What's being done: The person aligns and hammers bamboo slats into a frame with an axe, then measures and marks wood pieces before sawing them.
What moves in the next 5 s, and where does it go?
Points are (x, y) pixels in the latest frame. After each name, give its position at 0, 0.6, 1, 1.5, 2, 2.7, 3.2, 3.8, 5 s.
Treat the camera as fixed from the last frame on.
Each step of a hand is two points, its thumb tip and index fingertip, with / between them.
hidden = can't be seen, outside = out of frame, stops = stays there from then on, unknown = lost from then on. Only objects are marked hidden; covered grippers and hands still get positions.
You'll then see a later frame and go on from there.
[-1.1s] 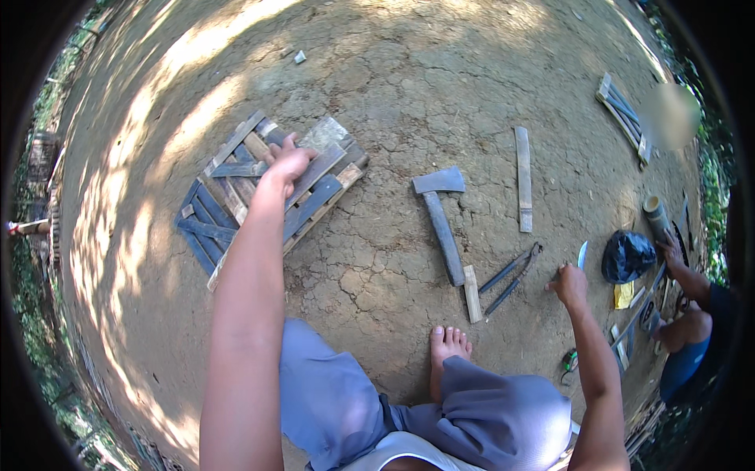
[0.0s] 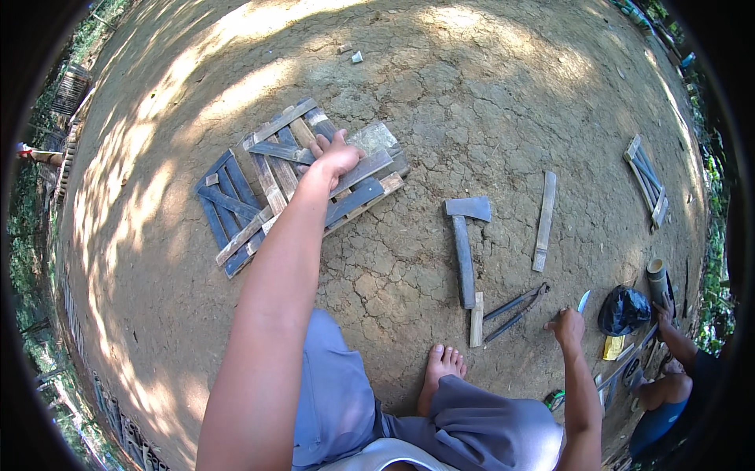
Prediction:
hand saw with dark blade and white handle: hidden hidden hidden (672, 330) (659, 352) (516, 92) (427, 181) (413, 193) (414, 203)
right hand: (549, 327)/(561, 321) (547, 326)/(560, 321) (569, 310)/(579, 305) (665, 339)/(686, 338) (651, 355)/(656, 353) (539, 168)/(536, 135) (450, 241)/(459, 222) (448, 248)/(455, 226) (455, 270)/(465, 244)

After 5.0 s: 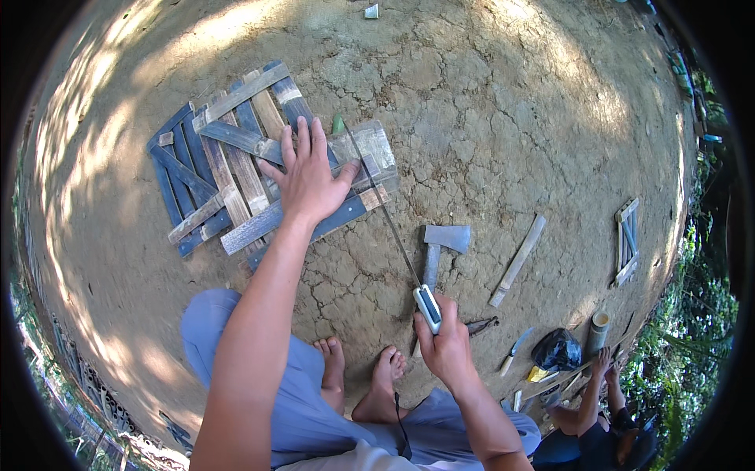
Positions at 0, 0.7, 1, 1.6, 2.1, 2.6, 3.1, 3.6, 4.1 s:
hand saw with dark blade and white handle: (395, 233) (401, 235) (414, 253) (408, 243) (413, 245) (392, 211) (406, 253) (384, 203) (377, 190)
right hand: (419, 320)/(436, 296) (423, 314)/(436, 295) (433, 336)/(442, 319) (427, 316)/(427, 307) (431, 322)/(432, 313) (410, 283)/(412, 276) (415, 307)/(418, 299) (408, 278)/(410, 270) (398, 280)/(403, 272)

